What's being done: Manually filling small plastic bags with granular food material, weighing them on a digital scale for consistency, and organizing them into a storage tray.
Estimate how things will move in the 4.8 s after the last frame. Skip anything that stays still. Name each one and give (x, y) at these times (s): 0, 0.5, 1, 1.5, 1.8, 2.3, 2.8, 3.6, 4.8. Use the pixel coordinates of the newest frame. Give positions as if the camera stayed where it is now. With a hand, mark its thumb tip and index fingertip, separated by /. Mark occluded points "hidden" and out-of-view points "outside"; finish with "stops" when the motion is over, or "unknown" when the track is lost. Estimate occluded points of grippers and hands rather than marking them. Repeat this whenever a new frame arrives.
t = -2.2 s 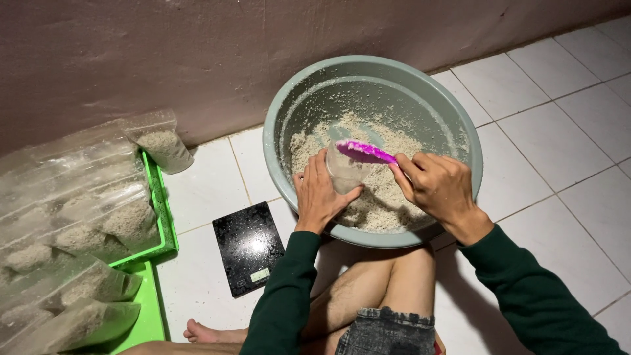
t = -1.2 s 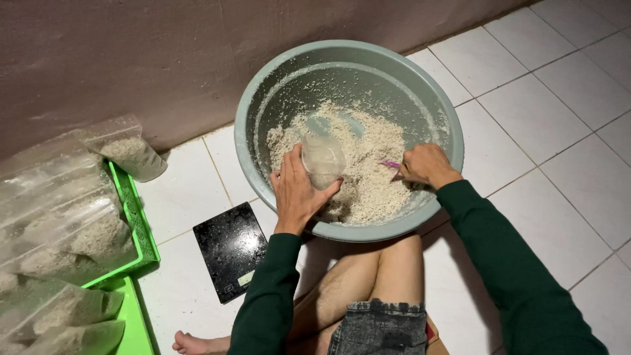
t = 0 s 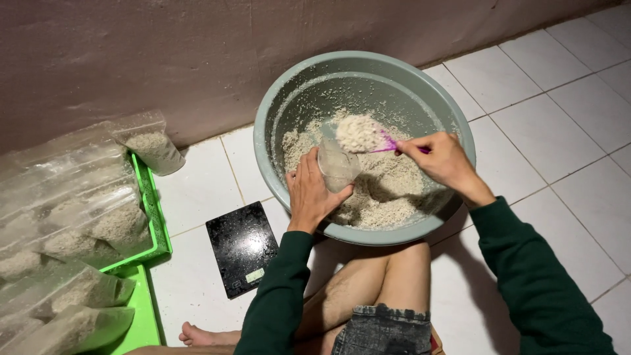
purple plastic scoop: (383, 144) (368, 147) (365, 149) (361, 149) (370, 136) (415, 165) (399, 184) (401, 143) (359, 149)
right hand: (403, 148)/(401, 153) (390, 156)/(389, 152) (389, 159)/(393, 162) (388, 160)/(395, 159) (402, 148)/(408, 153) (433, 164)/(436, 168) (415, 181)/(423, 188) (421, 152)/(423, 160) (387, 158)/(391, 156)

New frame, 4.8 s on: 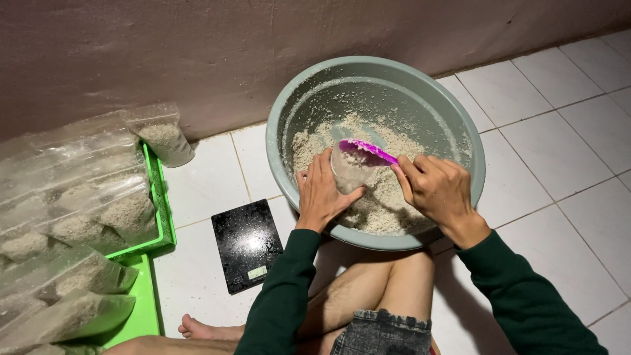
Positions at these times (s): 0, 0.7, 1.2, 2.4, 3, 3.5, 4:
purple plastic scoop: (373, 152) (421, 156) (403, 182) (402, 148) (381, 153) (375, 152) (383, 140)
right hand: (400, 162)/(404, 161) (438, 163)/(446, 167) (416, 184)/(425, 185) (422, 156)/(418, 151) (404, 162)/(403, 158) (401, 161)/(403, 164) (417, 157)/(417, 159)

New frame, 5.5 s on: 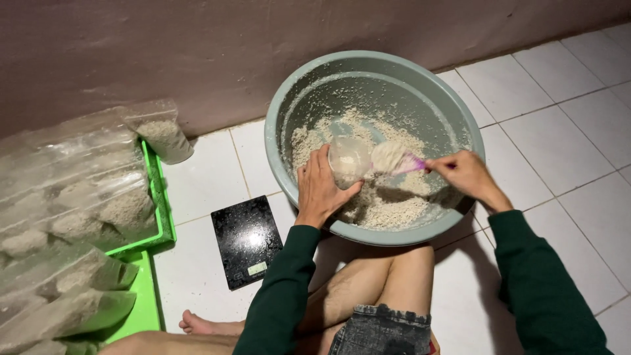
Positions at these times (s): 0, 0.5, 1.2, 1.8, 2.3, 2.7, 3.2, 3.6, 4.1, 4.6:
purple plastic scoop: (409, 162) (384, 147) (376, 145) (396, 191) (399, 165) stops
clear plastic bag of grains: (348, 163) (347, 166) (348, 165) (352, 165) (339, 182) (335, 178) (340, 179) (342, 181) (343, 179) (338, 177)
left hand: (360, 185)/(329, 145) (359, 186)/(330, 146) (357, 186)/(327, 145) (362, 181)/(333, 147) (327, 162)/(329, 157) (318, 160)/(317, 163) (321, 142)/(324, 137) (351, 139)/(353, 123) (314, 155)/(324, 144) (316, 163)/(314, 162)
right hand: (433, 168)/(430, 171) (408, 153)/(405, 152) (404, 156)/(404, 156) (412, 195)/(418, 197) (349, 186)/(355, 182) (353, 178)/(356, 173) (360, 180)/(365, 176) (362, 179)/(366, 177) (363, 180)/(365, 178) (366, 174)/(365, 173)

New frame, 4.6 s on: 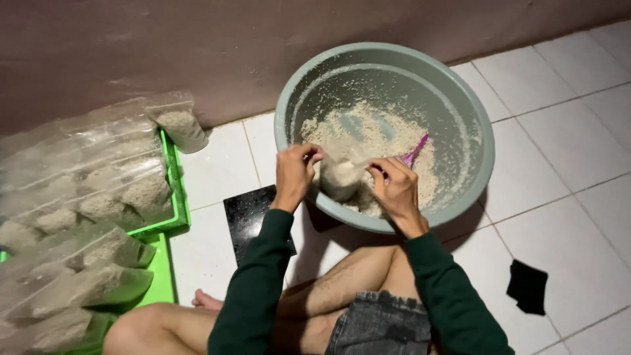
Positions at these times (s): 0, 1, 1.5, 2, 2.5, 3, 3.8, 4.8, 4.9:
clear plastic bag of grains: (342, 171) (240, 209) (248, 208) (261, 211) (268, 210) stops
left hand: (322, 157)/(320, 157) (222, 213)/(222, 210) (231, 214)/(230, 204) (242, 240)/(238, 228) (233, 244)/(231, 228) (231, 246)/(231, 229) (257, 250)/(227, 206) (223, 232)/(222, 223) (217, 230)/(222, 214)
right hand: (369, 167)/(368, 166) (263, 193)/(261, 191) (274, 198)/(270, 195) (279, 222)/(275, 213) (290, 217)/(287, 209) (289, 216)/(284, 210) (279, 221)/(282, 202) (284, 217)/(285, 208) (284, 216)/(285, 209)

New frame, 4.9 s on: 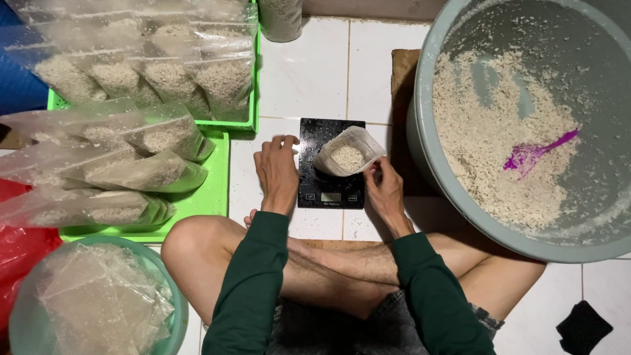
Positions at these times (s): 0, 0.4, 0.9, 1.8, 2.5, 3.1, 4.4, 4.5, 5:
purple plastic scoop: (537, 152) (537, 152) (537, 152) (537, 152) (537, 152) (513, 149) (533, 186) (545, 184) (586, 145)
clear plastic bag of grains: (348, 154) (347, 155) (347, 154) (362, 152) (512, 164) (483, 146) (479, 150) stops
left hand: (286, 160)/(297, 143) (313, 168)/(323, 139) (295, 154)/(304, 136) (328, 141)/(332, 137) (498, 129)/(497, 120) (462, 125)/(471, 120) (445, 132)/(459, 125) stops
right hand: (365, 171)/(369, 163) (367, 167)/(373, 154) (374, 164)/(373, 160) (392, 157)/(395, 155) (547, 186)/(554, 181) (541, 141)/(533, 140) (554, 196)/(560, 206) (575, 196)/(567, 204) outside/(604, 172)

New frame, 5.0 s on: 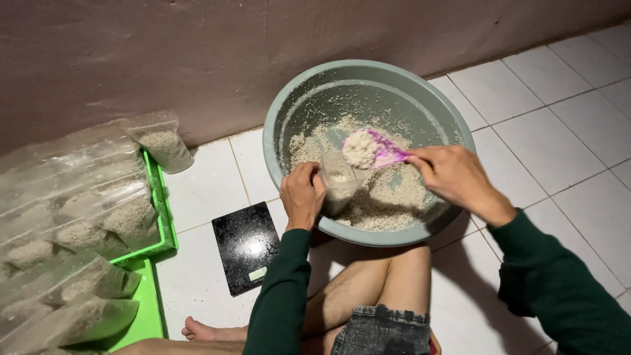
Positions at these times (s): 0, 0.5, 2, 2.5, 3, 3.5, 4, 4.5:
purple plastic scoop: (385, 151) (366, 160) (401, 193) stops
clear plastic bag of grains: (340, 182) (340, 186) (337, 173) (328, 164) (231, 200) (241, 225) (253, 218) (263, 219)
left hand: (313, 179)/(318, 168) (313, 178)/(318, 170) (317, 164)/(315, 156) (305, 157)/(302, 154) (205, 209)/(206, 208) (223, 235)/(222, 232) (232, 245)/(229, 229) (222, 248)/(225, 232)
right hand: (415, 158)/(407, 162) (399, 169)/(392, 159) (356, 182)/(355, 180) (358, 160)/(358, 158) (260, 190)/(257, 189) (263, 214)/(259, 212) (278, 227)/(273, 215) (284, 225)/(276, 212)

